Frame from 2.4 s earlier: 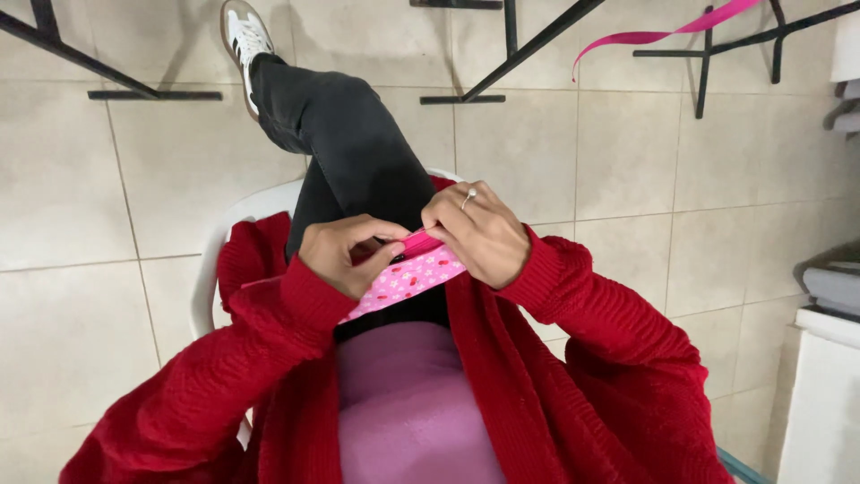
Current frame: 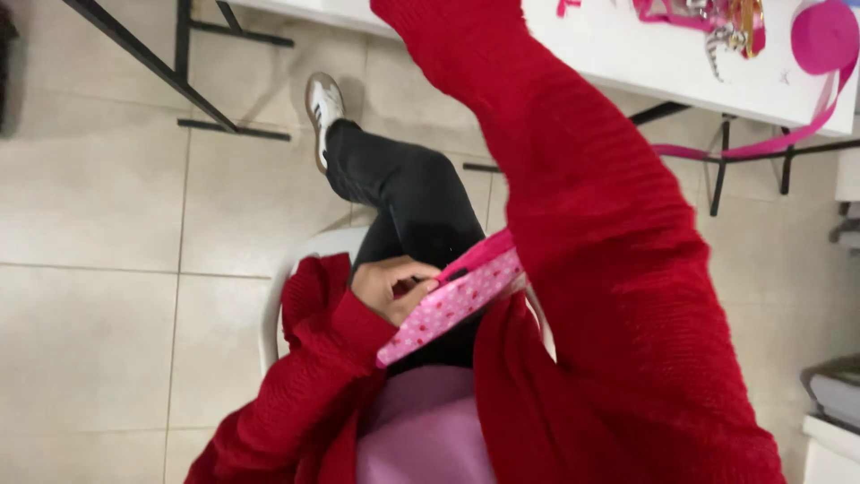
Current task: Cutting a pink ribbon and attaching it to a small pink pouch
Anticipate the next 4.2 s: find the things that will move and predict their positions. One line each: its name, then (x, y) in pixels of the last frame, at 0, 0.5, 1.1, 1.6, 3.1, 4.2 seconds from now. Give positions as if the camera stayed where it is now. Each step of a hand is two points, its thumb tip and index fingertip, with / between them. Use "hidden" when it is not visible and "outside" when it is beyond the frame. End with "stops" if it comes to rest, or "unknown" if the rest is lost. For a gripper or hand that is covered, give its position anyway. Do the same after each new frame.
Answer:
pink patterned pouch with clear window: (450, 298) (449, 319) (458, 319) (468, 327) (466, 314) (439, 261)
left hand: (436, 283)/(442, 273) (438, 304)/(446, 288) (444, 304)/(455, 298) (454, 306)/(462, 303) (424, 300)/(434, 275) (380, 240)/(373, 223)
right hand: (305, 49)/(313, 41) (473, 274)/(478, 271) (460, 297)/(462, 293) (465, 302)/(476, 299) (453, 283)/(457, 285) (363, 187)/(372, 182)

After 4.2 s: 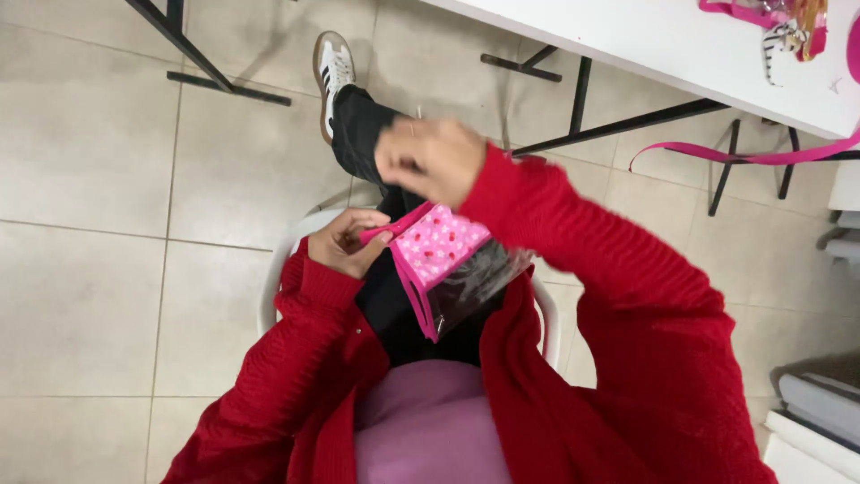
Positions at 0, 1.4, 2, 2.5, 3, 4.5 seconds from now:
pink patterned pouch with clear window: (454, 262) (448, 248) (471, 264) (475, 258) (473, 254) (505, 294)
cut pink ribbon strip: hidden hidden hidden hidden (746, 164) (572, 267)
left hand: (393, 235)/(386, 216) (398, 215)/(389, 199) (407, 217)/(405, 200) (407, 219)/(403, 202) (404, 217)/(399, 196) (445, 255)/(443, 210)
right hand: (381, 179)/(392, 174) (458, 9)/(460, 15) (495, 211)/(497, 198) unknown

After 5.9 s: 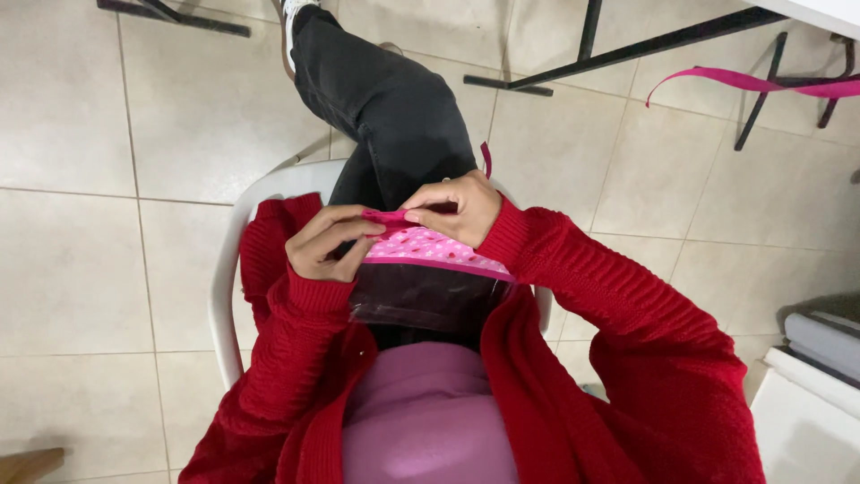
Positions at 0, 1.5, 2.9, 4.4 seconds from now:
pink patterned pouch with clear window: (427, 269) (428, 271) (434, 268) (444, 276)
cut pink ribbon strip: (437, 212) (496, 184) (434, 224) (517, 194)
left hand: (377, 227)/(380, 229) (360, 222)/(363, 211) (330, 227)/(330, 220) (405, 233)/(393, 229)
right hand: (407, 212)/(400, 213) (372, 216)/(373, 212) (503, 223)/(500, 221) (403, 227)/(403, 219)

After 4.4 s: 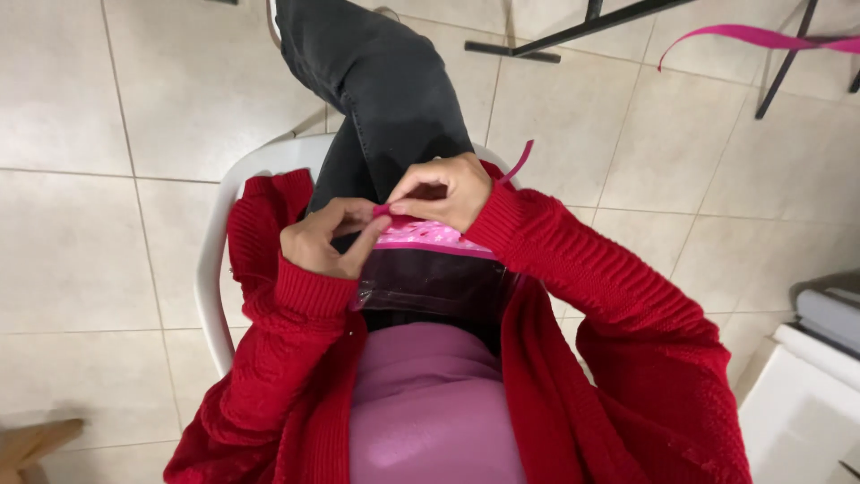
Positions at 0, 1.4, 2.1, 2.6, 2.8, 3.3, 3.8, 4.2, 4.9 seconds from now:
pink patterned pouch with clear window: (430, 262) (425, 264) (427, 267) (442, 264) (451, 263) (436, 262) (426, 268) (408, 262) (410, 261)
cut pink ribbon strip: (508, 175) (506, 179) (503, 184) (520, 178) (454, 198) (446, 198) (422, 205) (401, 211) (398, 208)
sewing needle with thread: hidden hidden hidden hidden hidden hidden (337, 160) (361, 199) (364, 201)
left hand: (388, 218)/(375, 213) (384, 224)/(378, 221) (378, 216)/(375, 211) (382, 207)/(375, 200) (376, 205)/(371, 198) (371, 203)/(365, 192) (363, 213)/(361, 203) (356, 213)/(359, 208) (354, 210)/(356, 211)
right hand: (386, 211)/(386, 203) (387, 214)/(388, 208) (386, 215)/(387, 210) (388, 206)/(390, 200) outside outside (347, 140)/(341, 147) (366, 183)/(366, 194) (369, 186)/(370, 200)

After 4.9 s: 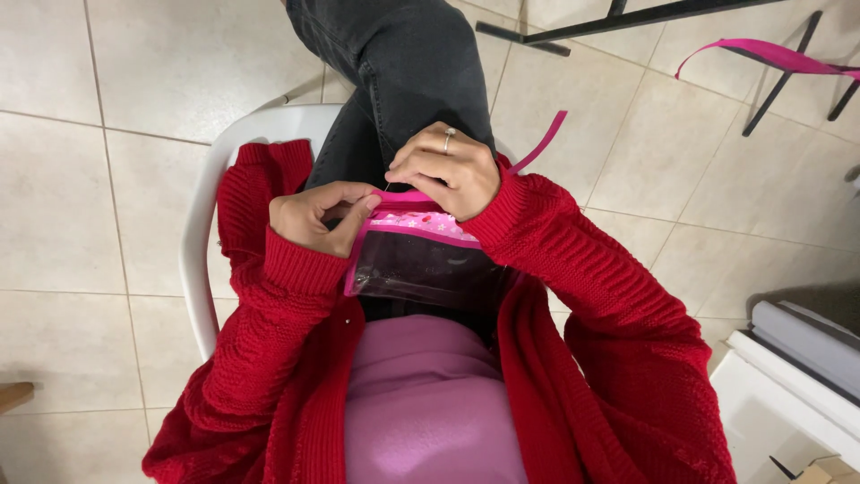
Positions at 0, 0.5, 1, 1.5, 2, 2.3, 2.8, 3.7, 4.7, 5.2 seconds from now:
pink patterned pouch with clear window: (427, 253) (427, 255) (427, 257) (427, 258) (429, 254) (432, 253) (427, 254) (428, 256) outside (504, 403)
cut pink ribbon strip: (419, 196) (419, 204) (419, 212) (422, 219) (439, 206) (442, 204) (507, 169) (507, 168) (428, 330) (283, 332)
sewing needle with thread: (387, 186) (389, 196) (390, 204) (397, 190) (404, 177) hidden hidden hidden hidden hidden
left hand: (372, 194)/(374, 195) (381, 202)/(385, 203) (383, 210)/(389, 209) (386, 212)/(391, 213) (381, 211)/(387, 211) (382, 204)/(387, 207) (377, 205)/(381, 198) (379, 204)/(378, 198) (564, 449)/(587, 424) (541, 334)/(538, 329)
right hand: (395, 170)/(393, 185) (403, 184)/(393, 193) (402, 195)/(398, 200) (403, 202)/(399, 207) (427, 164)/(414, 167) (397, 204)/(397, 209) (397, 196)/(396, 204) (395, 198)/(393, 205) (592, 417)/(585, 405) outside

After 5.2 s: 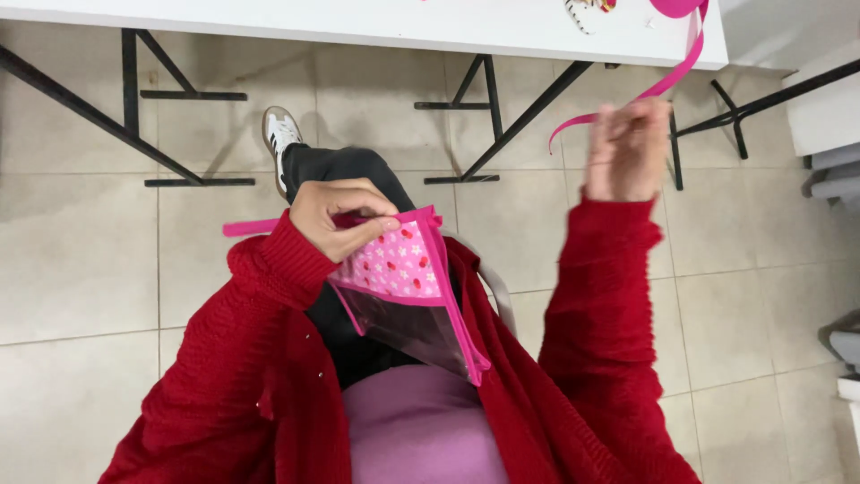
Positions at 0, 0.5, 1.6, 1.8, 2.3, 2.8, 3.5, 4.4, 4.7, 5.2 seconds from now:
pink patterned pouch with clear window: (403, 285) (398, 282) (409, 264) stops
cut pink ribbon strip: (255, 227) (264, 230) (320, 225) (326, 217) (335, 216) (344, 213) stops
left hand: (398, 225)/(398, 226) (399, 229)/(398, 231) (412, 205)/(415, 199) (410, 202)/(412, 199) stops
right hand: (655, 127)/(659, 115) (815, 249)/(835, 198) (415, 210)/(417, 208) (431, 203)/(428, 195) (432, 190)/(428, 185) (419, 198)/(421, 196) (421, 197)/(422, 196) (420, 196)/(420, 198) (421, 197)/(420, 199) (424, 193)/(423, 191)

